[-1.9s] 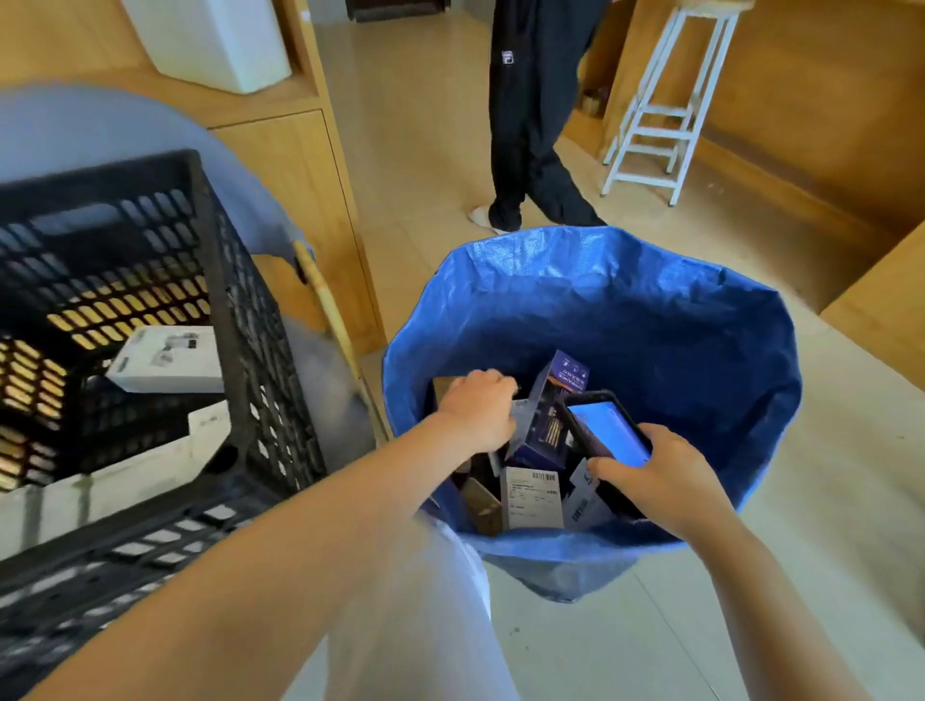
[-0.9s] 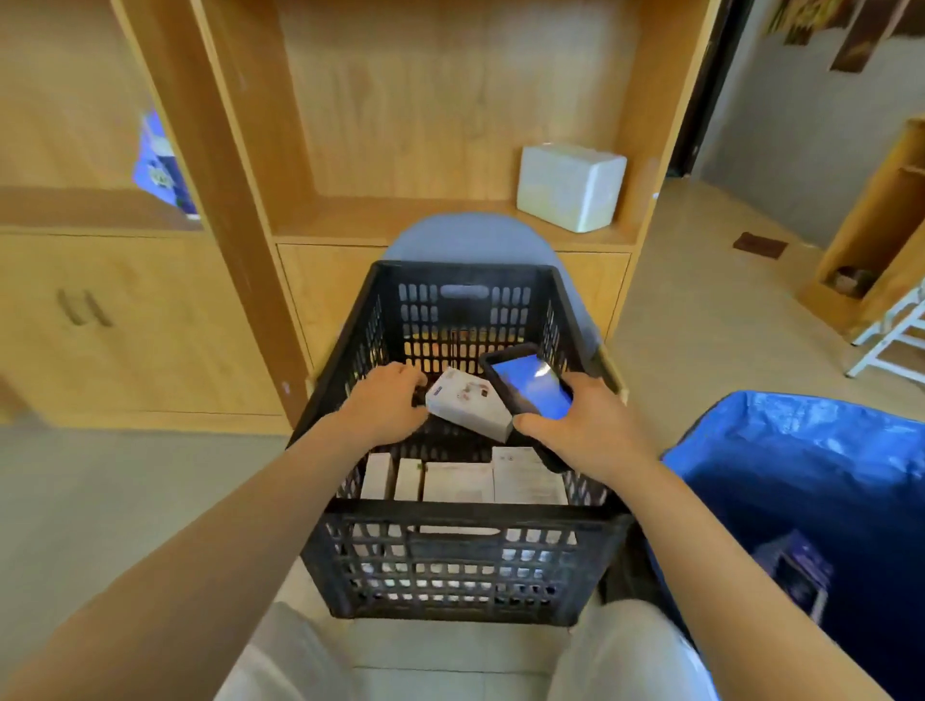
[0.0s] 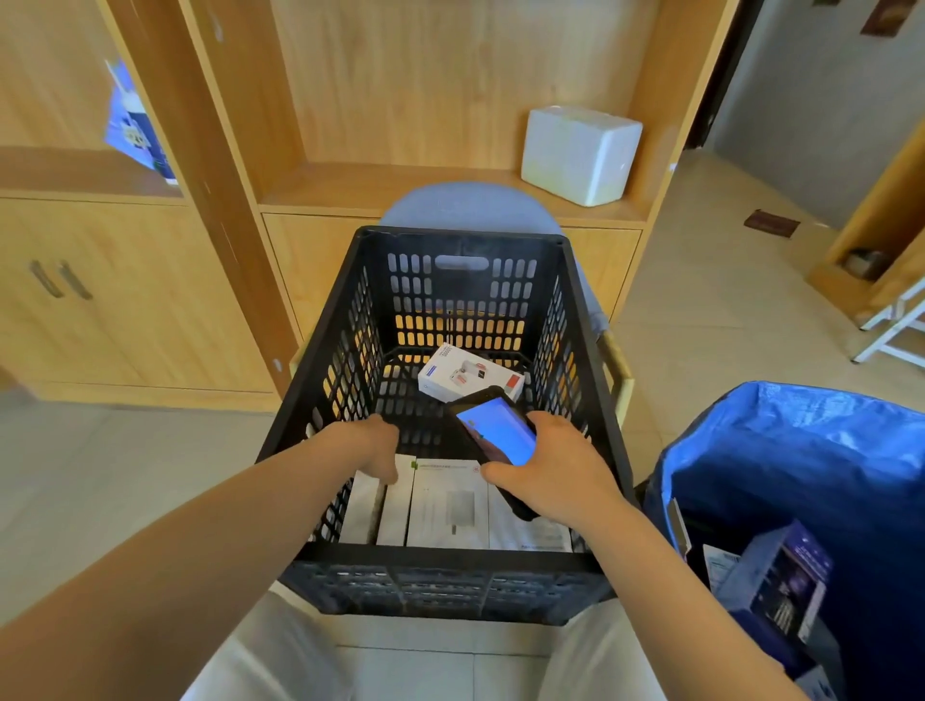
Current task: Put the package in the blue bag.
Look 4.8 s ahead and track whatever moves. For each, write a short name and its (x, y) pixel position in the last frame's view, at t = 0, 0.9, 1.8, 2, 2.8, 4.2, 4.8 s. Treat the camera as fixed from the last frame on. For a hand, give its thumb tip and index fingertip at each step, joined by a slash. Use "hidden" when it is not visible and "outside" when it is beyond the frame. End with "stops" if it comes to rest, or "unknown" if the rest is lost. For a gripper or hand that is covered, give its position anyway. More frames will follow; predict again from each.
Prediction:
black handheld scanner: (497, 435) (504, 416) (500, 399) (550, 378) outside (907, 542) (541, 382)
white package with barcode label: (363, 506) (413, 399) (411, 377) (440, 339) (820, 548) hidden hidden
left hand: (394, 476)/(392, 443) (401, 366)/(400, 333) (397, 339)/(393, 306) (422, 288)/(421, 257) (820, 483)/(804, 468) (743, 398)/(753, 364) (428, 407)/(431, 393)
right hand: (478, 464)/(514, 431) (487, 445)/(518, 428) (484, 435)/(515, 412) (531, 415)/(562, 390) outside (875, 576)/(915, 574) (520, 414)/(554, 397)

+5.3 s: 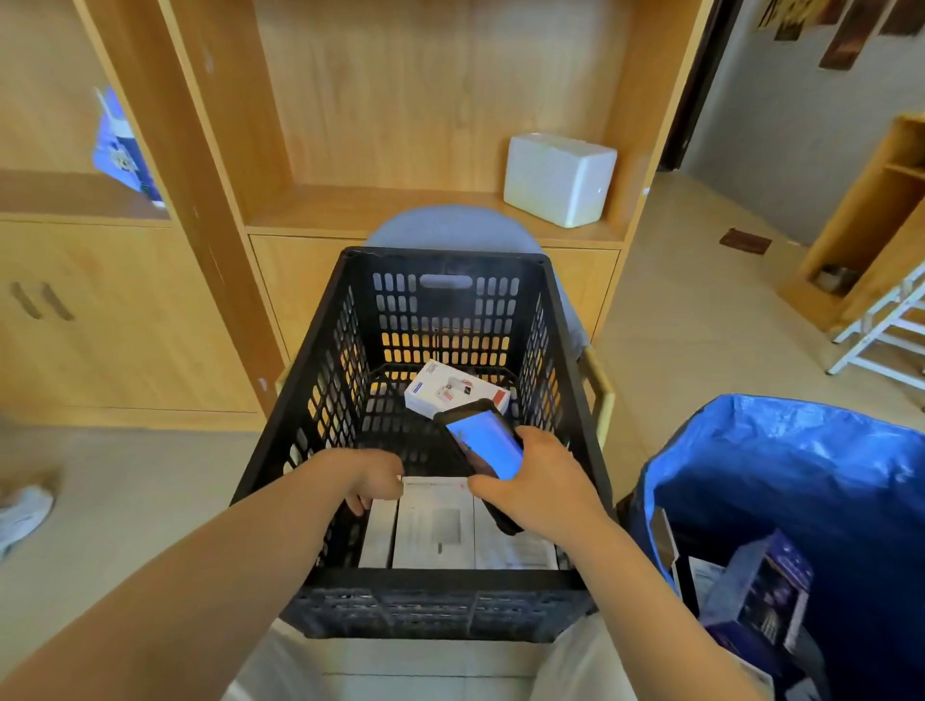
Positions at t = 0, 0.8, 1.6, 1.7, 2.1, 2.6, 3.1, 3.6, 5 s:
black handheld scanner: (486, 445) (488, 445) (476, 428) (472, 435) (472, 452) (503, 438) (798, 467) outside outside
white package with barcode label: (379, 532) (367, 514) (380, 390) (377, 377) (379, 373) (389, 367) (659, 333) (794, 519) hidden
left hand: (394, 488)/(400, 479) (378, 485)/(379, 468) (363, 358)/(354, 328) (358, 348)/(349, 316) (358, 344)/(348, 309) (364, 331)/(355, 295) (596, 286)/(591, 252) (778, 494)/(763, 455) (797, 602)/(800, 575)
right hand: (468, 479)/(503, 449) (469, 478)/(504, 447) (467, 452)/(508, 453) (465, 459)/(516, 459) (465, 482)/(519, 469) (492, 474)/(524, 453) (771, 501)/(796, 466) outside outside

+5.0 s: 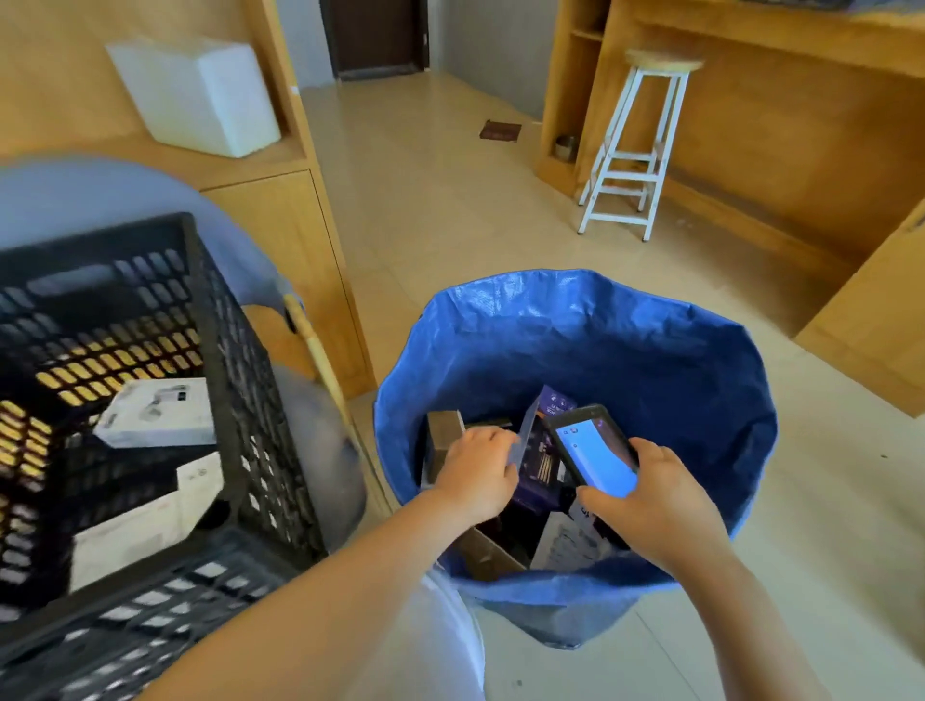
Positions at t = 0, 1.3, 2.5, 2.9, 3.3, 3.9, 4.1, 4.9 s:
black handheld scanner: (596, 457) (160, 416) (162, 411) (159, 414) (161, 414) (160, 420) (161, 421) (76, 512)
white package with barcode label: (126, 539) hidden (73, 517) (41, 529) (81, 525) (77, 516) (31, 516) outside
left hand: (511, 459)/(515, 433) (71, 475)/(99, 468) (87, 509)/(96, 469) (62, 536)/(78, 500) (82, 544)/(77, 512) (107, 514)/(121, 509) (68, 498)/(84, 488) outside
right hand: (580, 489)/(621, 456) (133, 473)/(200, 408) (145, 459)/(204, 388) (138, 465)/(205, 395) (140, 467)/(205, 394) (145, 472)/(201, 393) (140, 471)/(201, 394) (47, 570)/(129, 508)

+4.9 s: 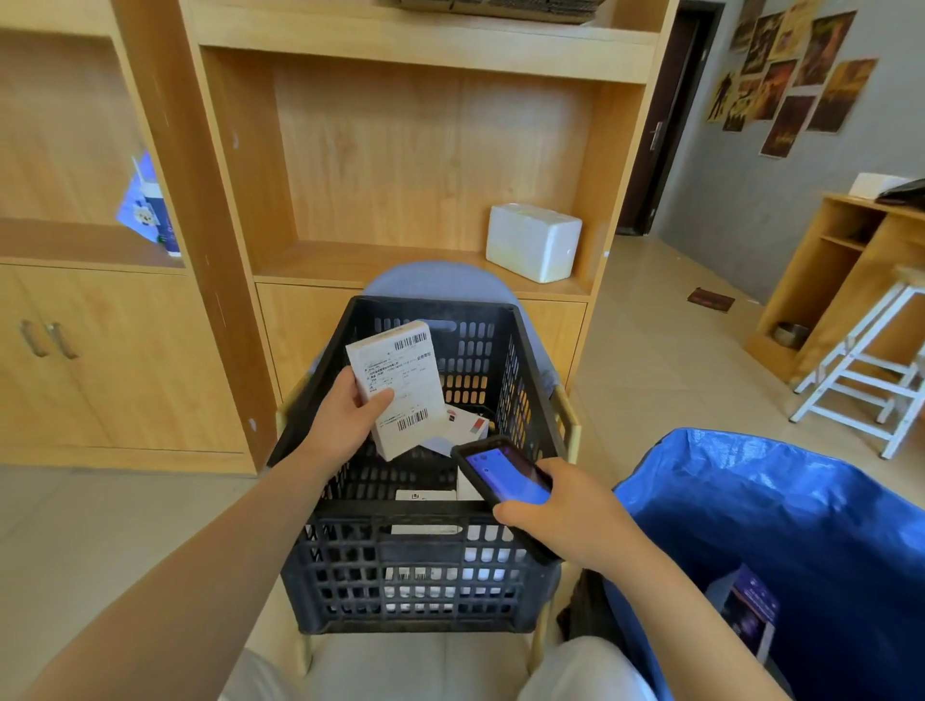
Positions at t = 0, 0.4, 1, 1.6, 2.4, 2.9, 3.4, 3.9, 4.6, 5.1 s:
black handheld scanner: (504, 478) (502, 486) (611, 486) outside outside outside (840, 582) (608, 449) (544, 461) (543, 466)
white package with barcode label: (397, 389) (397, 391) (506, 361) (784, 547) outside outside outside stops
left hand: (388, 393)/(377, 368) (387, 396)/(376, 368) (484, 347)/(472, 327) (761, 523)/(745, 513) outside/(778, 700) (789, 667)/(776, 636) (711, 477)/(714, 451) (488, 419)/(490, 395) (416, 499)/(413, 487) (415, 511)/(421, 499)
right hand: (492, 505)/(520, 491) (492, 517)/(521, 496) (599, 519)/(621, 504) (908, 684)/outside outside outside (817, 608)/(884, 602) (592, 482)/(629, 460) (530, 486)/(563, 455) (527, 492)/(563, 453)

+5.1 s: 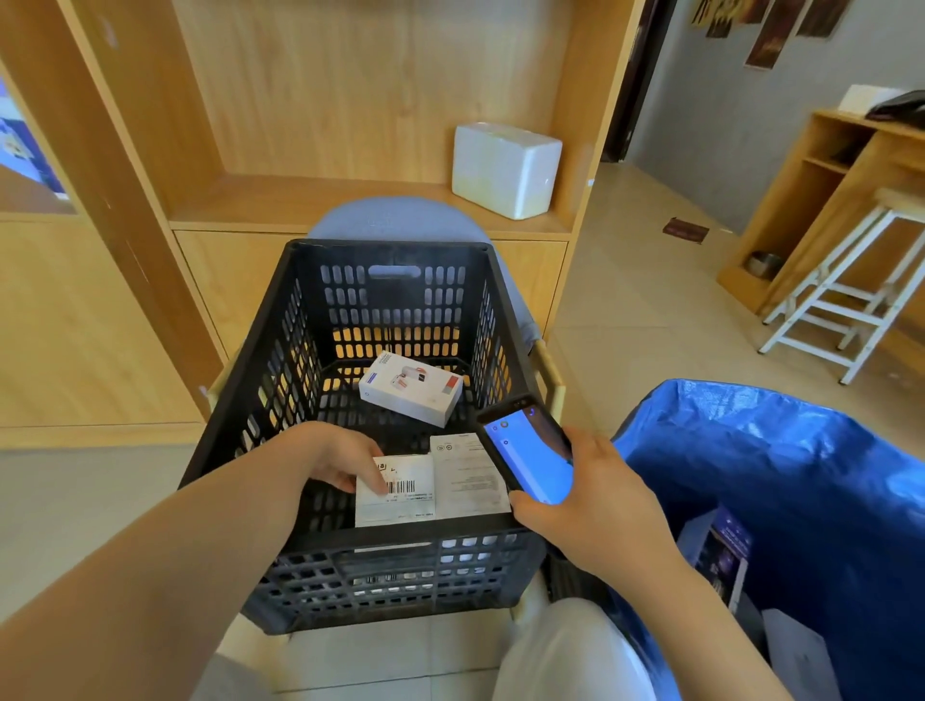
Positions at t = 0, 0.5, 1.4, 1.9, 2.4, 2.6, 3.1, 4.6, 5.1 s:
black handheld scanner: (529, 452) (525, 440) (455, 469) (466, 471) (575, 489) (647, 494) (899, 618) (852, 637) (869, 640)
white package with logo and barcodes: (395, 490) (387, 438) (350, 387) (356, 391) (402, 390) (489, 341) (748, 463) (685, 633) (666, 628)
left hand: (383, 495)/(391, 479) (394, 405)/(395, 384) (321, 338)/(333, 335) (328, 342)/(340, 341) (373, 319)/(380, 327) (442, 267)/(454, 275) (704, 409)/(683, 416) (667, 645)/(654, 592) (707, 589)/(702, 562)
right hand: (511, 487)/(551, 434) (511, 474)/(548, 436) (440, 516)/(479, 465) (451, 515)/(486, 465) (559, 537)/(588, 489) (631, 543)/(658, 503) (873, 645)/(909, 648) (837, 663)/(875, 642) (855, 666)/(891, 645)

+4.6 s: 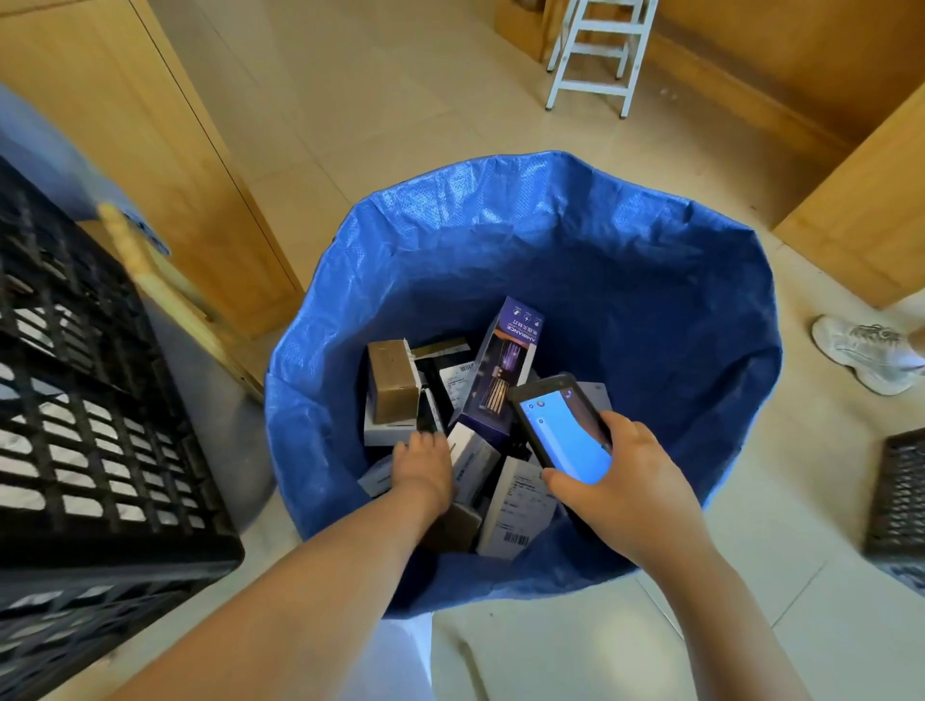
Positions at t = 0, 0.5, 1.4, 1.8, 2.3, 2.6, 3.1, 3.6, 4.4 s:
black handheld scanner: (564, 431) (562, 442) outside outside outside outside outside outside outside
left hand: (454, 482)/(436, 435) (448, 433)/(446, 402) outside outside outside outside outside outside outside
right hand: (547, 470)/(588, 421) (544, 486)/(588, 431) outside/(13, 429) outside outside outside outside outside outside

